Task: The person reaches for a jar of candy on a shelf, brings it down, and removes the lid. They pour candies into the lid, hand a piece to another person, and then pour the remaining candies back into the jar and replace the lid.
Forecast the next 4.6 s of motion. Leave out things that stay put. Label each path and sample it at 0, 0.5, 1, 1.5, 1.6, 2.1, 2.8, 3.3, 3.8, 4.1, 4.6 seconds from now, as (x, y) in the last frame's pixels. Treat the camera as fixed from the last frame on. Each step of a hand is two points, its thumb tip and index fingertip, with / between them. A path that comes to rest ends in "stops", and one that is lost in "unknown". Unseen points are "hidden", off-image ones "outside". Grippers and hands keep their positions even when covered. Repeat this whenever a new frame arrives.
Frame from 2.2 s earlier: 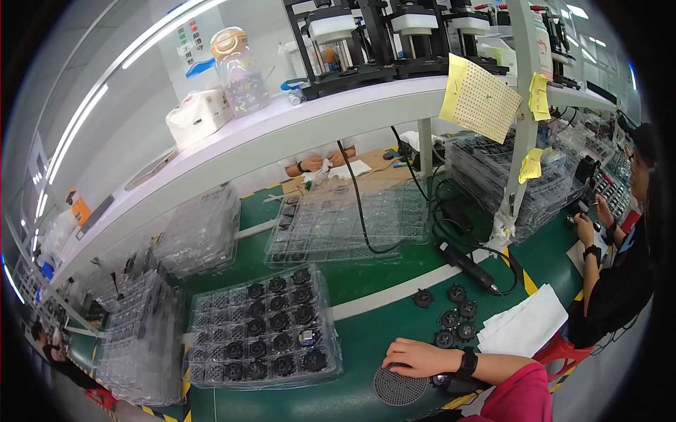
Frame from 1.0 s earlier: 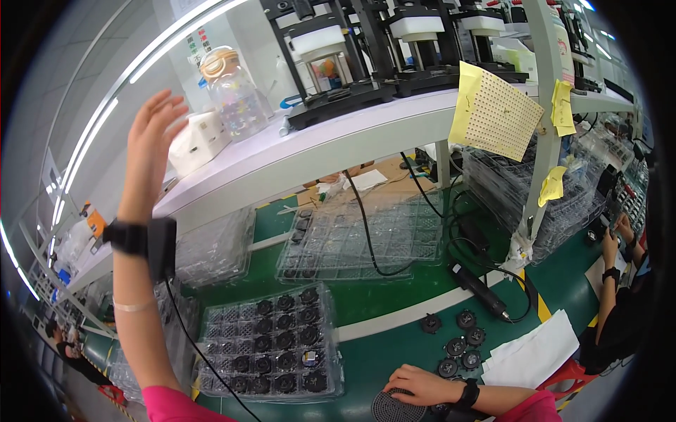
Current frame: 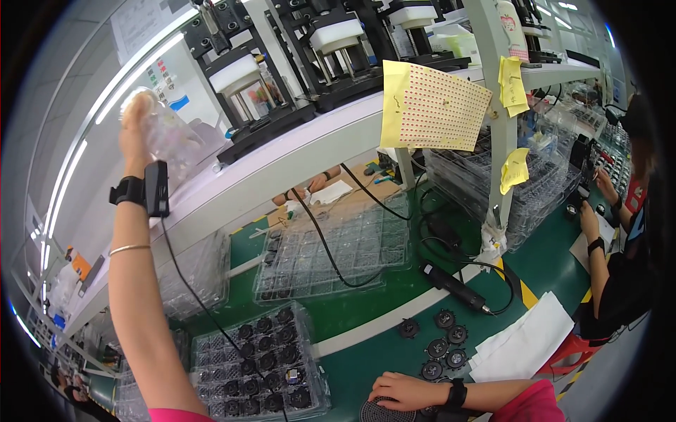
clear water bottle with peach flip-top cap: (164, 137) (168, 362) outside outside outside outside (382, 421) (385, 421) outside stops
left hand: (138, 98)/(144, 97) (117, 372)/(104, 302) outside/(310, 417) outside outside outside outside outside outside outside outside/(376, 396)
right hand: (380, 404)/(372, 399) (388, 403)/(378, 398) (389, 401)/(377, 396) (392, 402)/(380, 397) (393, 403)/(381, 398) outside/(369, 417) outside/(373, 418) outside/(375, 416) outside/(380, 417) outside/(390, 421) outside/(390, 421)

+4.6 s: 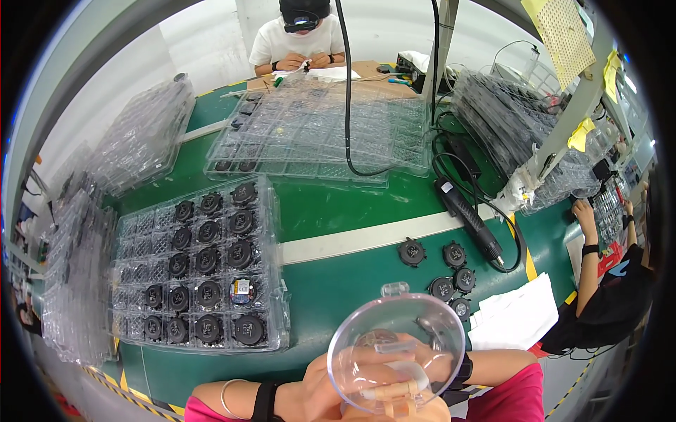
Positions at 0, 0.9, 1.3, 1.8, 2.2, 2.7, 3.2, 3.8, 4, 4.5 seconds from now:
left hand: outside/(411, 364) outside/(426, 393) outside/(427, 383) outside/(419, 378) outside/(411, 389) outside/(404, 378) outside/(422, 374) outside outside outside/(422, 394)
right hand: (383, 390)/(367, 378) (387, 367)/(368, 346) (385, 374)/(366, 349) (385, 383)/(375, 341) (385, 391)/(373, 341) (387, 394)/(376, 376) (387, 391)/(379, 377) (386, 393)/(375, 380) (390, 396)/(376, 380) (403, 374)/(373, 362)

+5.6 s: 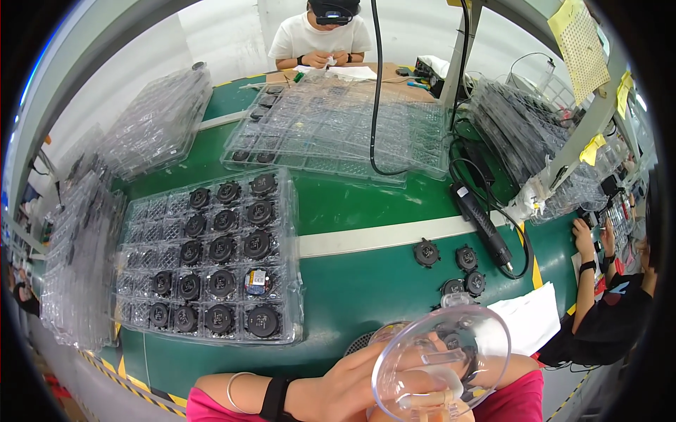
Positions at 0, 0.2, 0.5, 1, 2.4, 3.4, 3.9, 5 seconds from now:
clear water bottle with peach flip-top cap: (412, 380) (412, 379) (411, 380) (412, 380) (420, 379) (396, 333) (406, 369) (437, 352)
left hand: outside/(437, 378) outside/(438, 382) outside/(443, 377) (414, 420)/(445, 375) (415, 404)/(435, 342) (425, 374)/(429, 340) (423, 403)/(440, 408) (431, 385)/(426, 313)
right hand: (400, 336)/(373, 341) (401, 339)/(375, 341) (404, 344)/(380, 340) (405, 372)/(398, 342) (395, 378)/(383, 367) (390, 374)/(380, 370) (399, 377)/(391, 373) (421, 316)/(385, 318)

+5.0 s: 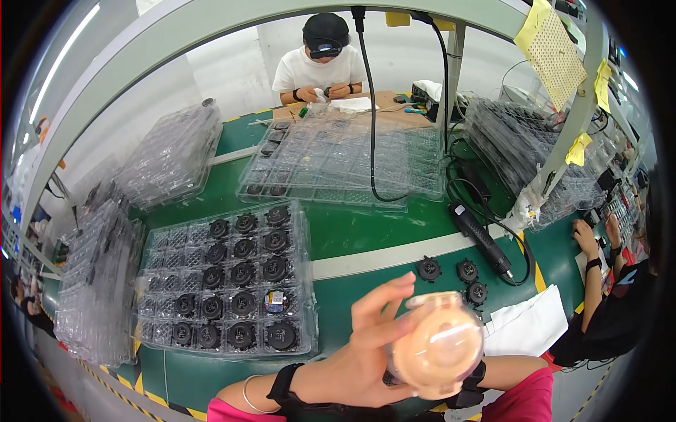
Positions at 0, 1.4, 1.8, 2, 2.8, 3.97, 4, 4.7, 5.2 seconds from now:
clear water bottle with peach flip-top cap: (433, 348) outside outside stops
left hand: (434, 383)/(417, 311) outside outside (435, 281)/(447, 245) (443, 352)/(462, 310) (474, 405)/(518, 368) (474, 419)/(519, 382) outside outside/(510, 406)
right hand: (430, 330)/(397, 334) (395, 371)/(395, 370) (393, 367)/(392, 367) (412, 354)/(395, 341) (438, 293)/(388, 300) outside outside outside outside

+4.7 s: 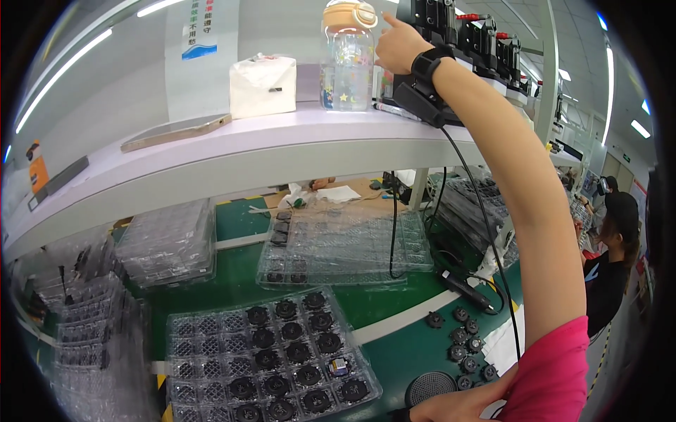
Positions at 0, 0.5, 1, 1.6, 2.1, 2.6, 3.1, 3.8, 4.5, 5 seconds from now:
clear jar of colorful candies: (387, 76) hidden hidden hidden (385, 64) (382, 52) (433, 150) (473, 326) (474, 328) (439, 366)
translucent candy jar lid: hidden hidden hidden hidden hidden hidden hidden (503, 294) (482, 283) (454, 325)
left hand: outside/(537, 359) (510, 390)/(528, 355) (504, 410)/(535, 364) (501, 351)/(510, 352) (508, 366)/(514, 360) (521, 366)/(523, 359) (532, 366)/(531, 363) (443, 371)/(424, 346) (444, 341)/(415, 294) (439, 329)/(424, 313)
right hand: (383, 65)/(396, 56) (388, 73)/(392, 62) (390, 65)/(389, 60) (391, 73)/(391, 65) (381, 50)/(380, 44) (388, 32)/(385, 8) unknown

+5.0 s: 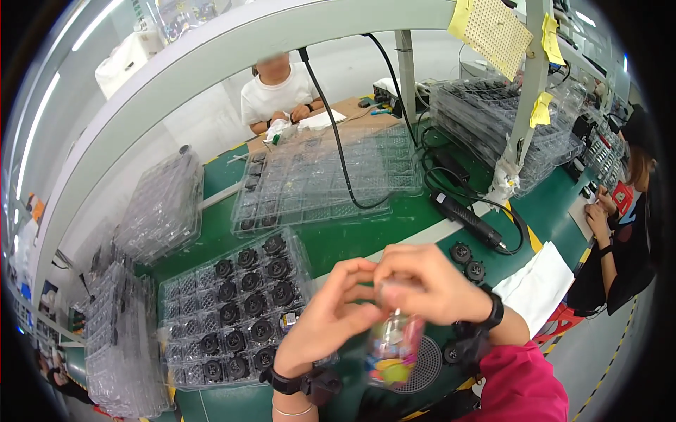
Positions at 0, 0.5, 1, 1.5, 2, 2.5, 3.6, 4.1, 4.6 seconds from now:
clear jar of colorful candies: (395, 340) (392, 315) (393, 317) (388, 318) (383, 326) (374, 320) (345, 263) (328, 264) (330, 273)
translucent candy jar lid: (401, 288) (402, 276) (410, 292) (405, 298) (409, 313) (396, 303) (384, 262) (371, 263) (370, 277)
left hand: (370, 294)/(375, 261) (422, 319)/(412, 283) (407, 344)/(418, 292) (402, 345)/(409, 291) (391, 361)/(410, 317) (387, 349)/(402, 302) (356, 264)/(351, 239) (339, 270)/(346, 247) (344, 276)/(347, 265)
right hand: (388, 283)/(391, 279) (388, 283)/(389, 267) (412, 334)/(378, 277) (414, 328)/(379, 294) (424, 333)/(412, 336) (402, 330)/(375, 304) (377, 287)/(369, 245) (359, 279)/(355, 247) (365, 293)/(353, 263)

